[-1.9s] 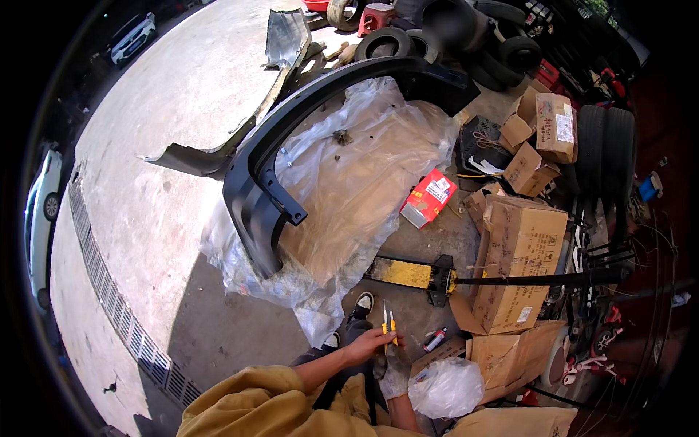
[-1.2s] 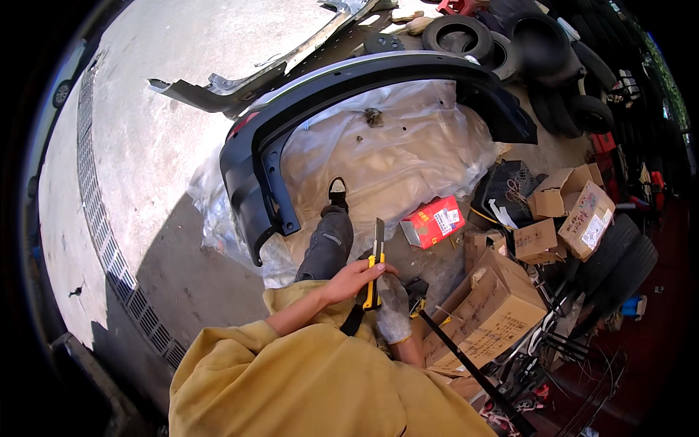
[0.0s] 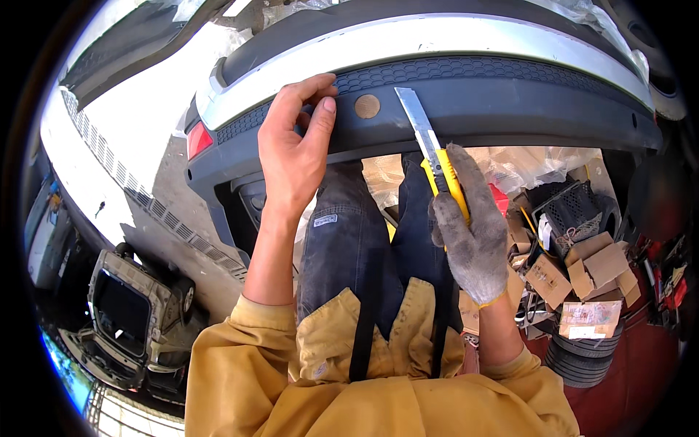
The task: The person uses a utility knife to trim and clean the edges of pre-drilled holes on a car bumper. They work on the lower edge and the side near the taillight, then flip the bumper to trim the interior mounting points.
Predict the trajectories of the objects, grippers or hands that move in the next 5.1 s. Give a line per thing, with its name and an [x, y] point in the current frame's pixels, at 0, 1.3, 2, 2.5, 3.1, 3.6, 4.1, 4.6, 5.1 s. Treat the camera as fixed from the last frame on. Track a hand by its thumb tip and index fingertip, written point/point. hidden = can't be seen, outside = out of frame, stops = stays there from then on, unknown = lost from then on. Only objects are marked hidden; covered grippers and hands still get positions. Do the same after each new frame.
yellow utility knife: [438, 169] [466, 154] [472, 147] [474, 145] [476, 145] [481, 150] [468, 148] [467, 155] [459, 160]
left hand: [333, 101]/[329, 78] [371, 144]/[392, 89] [370, 144]/[394, 92] [373, 146]/[395, 95] [373, 149]/[393, 97] [379, 124]/[376, 100] [372, 110]/[368, 103] stops
right hand: [441, 199]/[453, 152] [480, 179]/[474, 133] [489, 166]/[480, 122] [490, 164]/[481, 120] [496, 163]/[482, 119] [498, 167]/[491, 124] [489, 171]/[479, 123] [485, 175]/[478, 127] [480, 183]/[471, 134]

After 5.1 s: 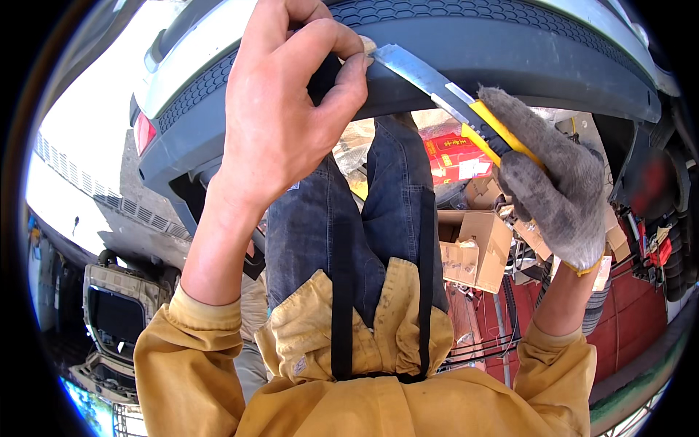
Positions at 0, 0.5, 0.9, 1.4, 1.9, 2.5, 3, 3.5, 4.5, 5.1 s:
yellow utility knife: [482, 127] [472, 139] [480, 169] [437, 171] [432, 165] [430, 168] [419, 172] [416, 171] [416, 172] [410, 172]
left hand: [354, 61]/[349, 49] [347, 59]/[344, 48] [308, 168]/[304, 160] [407, 157]/[420, 148] [438, 112]/[459, 126] [433, 119]/[453, 132] [421, 122]/[443, 131] [423, 119]/[444, 135] [427, 124]/[444, 141] [422, 122]/[439, 144]
right hand: [510, 159]/[495, 93] [504, 170]/[494, 104] [486, 215]/[498, 149] [431, 189]/[425, 162] [434, 175]/[431, 141] [431, 171]/[425, 148] [420, 173]/[411, 156] [415, 181]/[412, 158] [412, 183]/[409, 160] [407, 182]/[413, 148]

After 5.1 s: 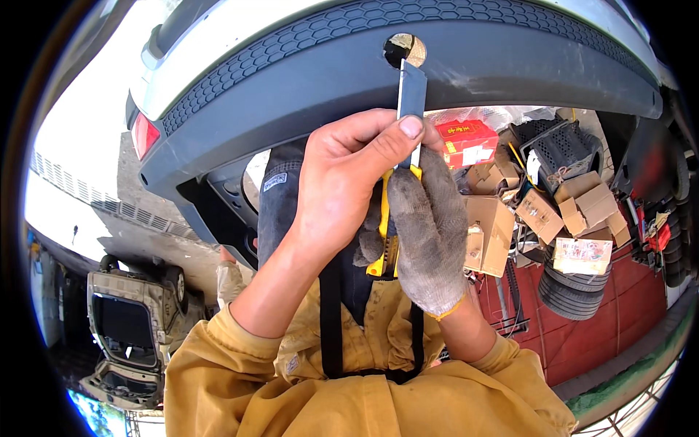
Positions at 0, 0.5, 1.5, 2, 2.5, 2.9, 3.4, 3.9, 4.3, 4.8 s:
yellow utility knife: [401, 172] [387, 168] [454, 117] [431, 139] [427, 133] [425, 128] [422, 122] [416, 122] [420, 123] [426, 124]
left hand: [411, 118]/[431, 140] [404, 117]/[423, 138] [348, 145]/[361, 113] [353, 122]/[339, 27] [352, 121]/[343, 28] [354, 121]/[345, 28] unknown
right hand: [398, 182]/[404, 144] [383, 180]/[392, 140] [460, 129]/[458, 59] [438, 130]/[447, 57] [433, 130]/[437, 60] [429, 122]/[432, 55] [426, 115]/[423, 48] [419, 115]/[409, 44] [421, 116]/[406, 48] [422, 118]/[399, 51]

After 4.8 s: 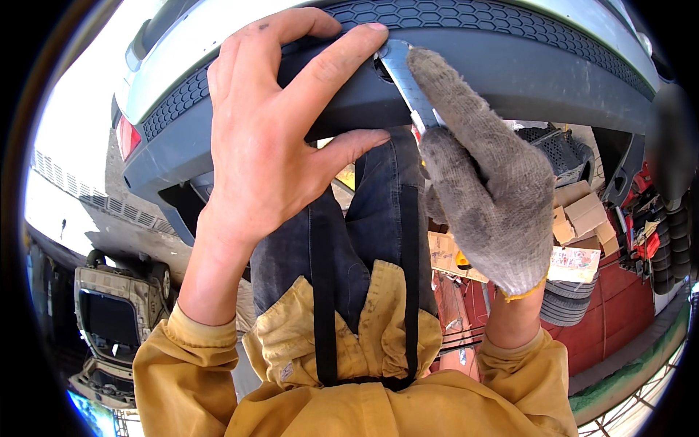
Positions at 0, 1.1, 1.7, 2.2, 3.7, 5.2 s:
yellow utility knife: [439, 144] [442, 145] [455, 149] [468, 152] [350, 182] [327, 177]
left hand: [353, 132]/[389, 33] [354, 133]/[376, 45] [355, 133]/[370, 57] [353, 90]/[349, 62] [286, 148]/[286, 130] [321, 114]/[325, 82]
right hand: [434, 137]/[418, 67] [440, 145]/[419, 73] [460, 145]/[423, 76] [464, 158]/[425, 84] [329, 190]/[347, 183] [311, 188]/[311, 149]

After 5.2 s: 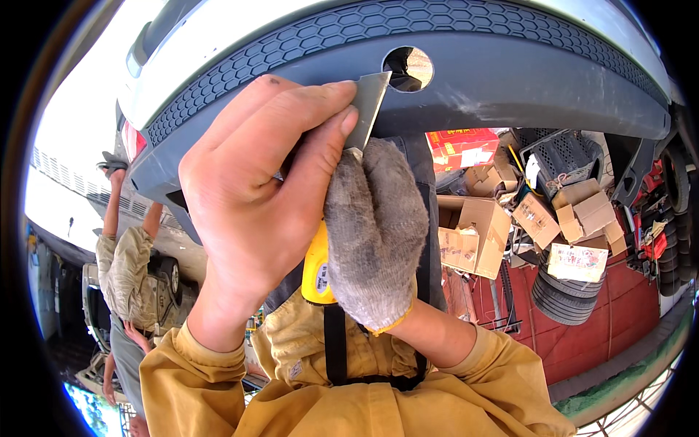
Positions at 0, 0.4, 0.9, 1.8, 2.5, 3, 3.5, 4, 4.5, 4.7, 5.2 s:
yellow utility knife: [344, 184] [348, 187] [350, 183] [346, 181] [356, 187] [358, 183] [353, 188] [361, 191] [366, 188] [373, 188] [364, 189]
left hand: [338, 121]/[342, 88] [347, 124]/[350, 91] [344, 122]/[343, 91] [336, 119]/[332, 89] [349, 129]/[349, 99] [345, 124]/[336, 84] [341, 124]/[340, 85] [350, 130]/[353, 88] [356, 128]/[361, 88] [357, 125]/[358, 86] [349, 123]/[349, 83]
right hand: [326, 193]/[326, 154] [329, 193]/[335, 159] [326, 206]/[337, 156] [323, 195]/[332, 159] [334, 211]/[343, 162] [335, 214]/[341, 159] [329, 214]/[340, 159] [338, 214]/[347, 164] [344, 212]/[347, 164] [348, 217]/[353, 163] [342, 216]/[344, 164]

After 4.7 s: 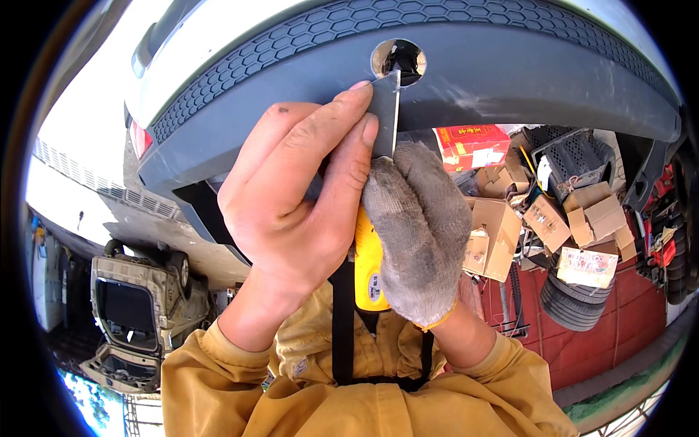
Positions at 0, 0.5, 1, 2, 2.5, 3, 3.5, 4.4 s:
yellow utility knife: [376, 188] [366, 189] [373, 187] [406, 190] [419, 186] [454, 182] [488, 190] [529, 251]
left hand: [359, 124]/[360, 84] [350, 121]/[350, 81] [350, 123]/[347, 83] [386, 126]/[380, 85] [394, 129]/[392, 86] [412, 99]/[397, 83] [380, 77]/[366, 73] [278, 143]/[225, 85]
right hand: [351, 217]/[356, 163] [345, 216]/[347, 163] [358, 186]/[353, 166] [397, 195]/[394, 173] [417, 183]/[422, 175] [466, 164]/[460, 165] [518, 161]/[499, 159] [555, 231]/[532, 211]

